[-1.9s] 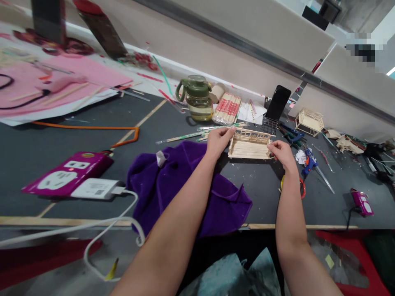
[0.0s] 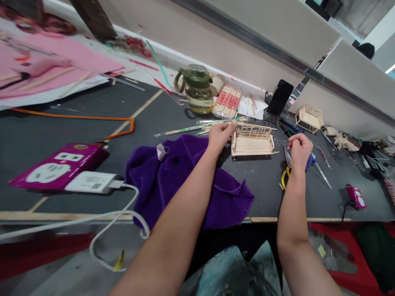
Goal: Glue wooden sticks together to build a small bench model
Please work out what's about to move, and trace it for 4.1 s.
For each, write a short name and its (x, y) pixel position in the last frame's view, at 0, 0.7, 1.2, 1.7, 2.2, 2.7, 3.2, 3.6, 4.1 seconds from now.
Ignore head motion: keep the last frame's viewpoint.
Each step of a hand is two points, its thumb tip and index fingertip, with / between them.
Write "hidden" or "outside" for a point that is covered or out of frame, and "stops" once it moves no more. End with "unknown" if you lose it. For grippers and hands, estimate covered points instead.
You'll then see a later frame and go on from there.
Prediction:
right hand: (291, 142)/(288, 140) (257, 159)/(256, 150) (257, 161)/(256, 151) (257, 162)/(255, 150) (258, 161)/(257, 150) (257, 161)/(255, 151) (256, 162)/(254, 153) stops

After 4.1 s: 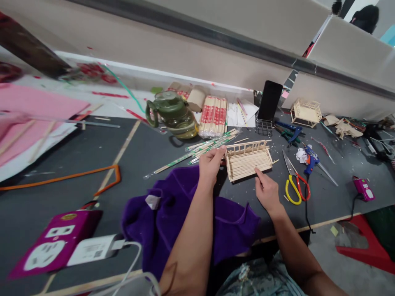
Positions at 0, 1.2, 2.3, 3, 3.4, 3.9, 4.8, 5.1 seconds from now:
blue hot glue gun: (312, 160) (321, 156) (267, 157) (266, 155) (270, 154) (265, 155) (274, 154) (269, 156)
right hand: (258, 179)/(254, 169) (315, 162)/(317, 162) (263, 168)/(266, 160) (264, 167)/(267, 157) (268, 166)/(270, 157) (263, 167)/(266, 158) (271, 164)/(273, 157) (266, 166)/(268, 159)

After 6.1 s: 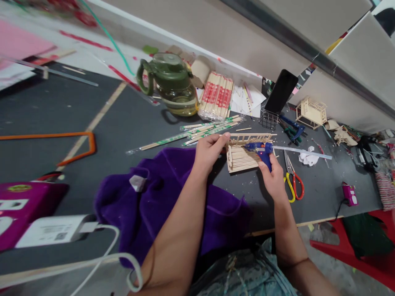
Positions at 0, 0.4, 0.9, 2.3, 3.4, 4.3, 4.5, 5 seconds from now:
blue hot glue gun: (262, 150) (272, 151) (262, 151) (279, 150) (274, 150) stops
right hand: (260, 162)/(263, 152) (269, 161)/(271, 152) (259, 162)/(260, 153) (277, 159)/(278, 152) (272, 160)/(274, 151) stops

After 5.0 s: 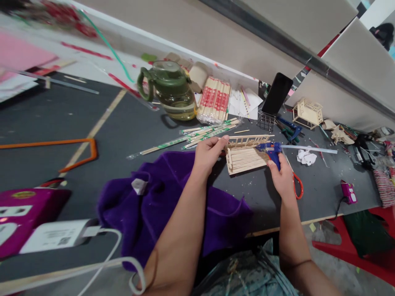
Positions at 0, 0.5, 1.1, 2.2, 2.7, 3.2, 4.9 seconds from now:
blue hot glue gun: (272, 150) (277, 151) (275, 149) (275, 150) (272, 151) (268, 152) (252, 155)
right hand: (271, 160)/(273, 152) (275, 161)/(278, 153) (273, 161)/(276, 153) (273, 162)/(277, 153) (270, 162)/(274, 153) (266, 163)/(270, 154) (249, 166)/(251, 156)

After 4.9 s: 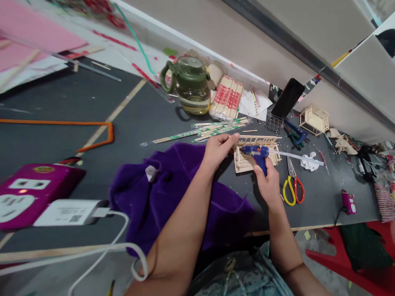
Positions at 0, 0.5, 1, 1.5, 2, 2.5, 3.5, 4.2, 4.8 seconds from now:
blue hot glue gun: (259, 155) (260, 154) (293, 156) (335, 174) (344, 178) (352, 185) (284, 165) (285, 165) (294, 166)
right hand: (256, 166)/(258, 156) (256, 166)/(257, 156) (283, 164)/(281, 162) (321, 174)/(318, 172) (322, 173)/(319, 173) (303, 172)/(302, 168) (262, 166)/(264, 159) (263, 165)/(265, 159) (270, 164)/(272, 159)

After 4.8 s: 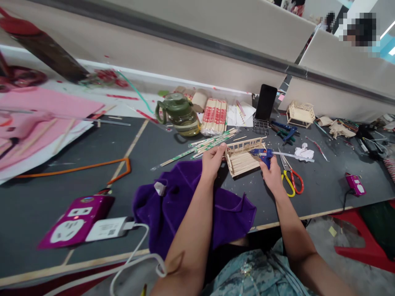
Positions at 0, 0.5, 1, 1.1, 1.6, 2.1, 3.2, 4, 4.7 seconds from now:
blue hot glue gun: (265, 155) (269, 156) (281, 156) (291, 156) (315, 160) (307, 169) stops
left hand: (227, 144)/(228, 152) (227, 143)/(227, 153) (226, 144)/(227, 152) (226, 144)/(228, 151) (227, 143)/(228, 151) (228, 143)/(228, 151) (227, 142)/(229, 152) (216, 139)/(224, 147) (212, 143)/(205, 139)
right hand: (261, 162)/(264, 157) (265, 162)/(269, 156) (275, 159)/(274, 159) (286, 158)/(282, 160) (312, 155)/(308, 158) (305, 156)/(304, 156) (265, 145)/(262, 135) stops

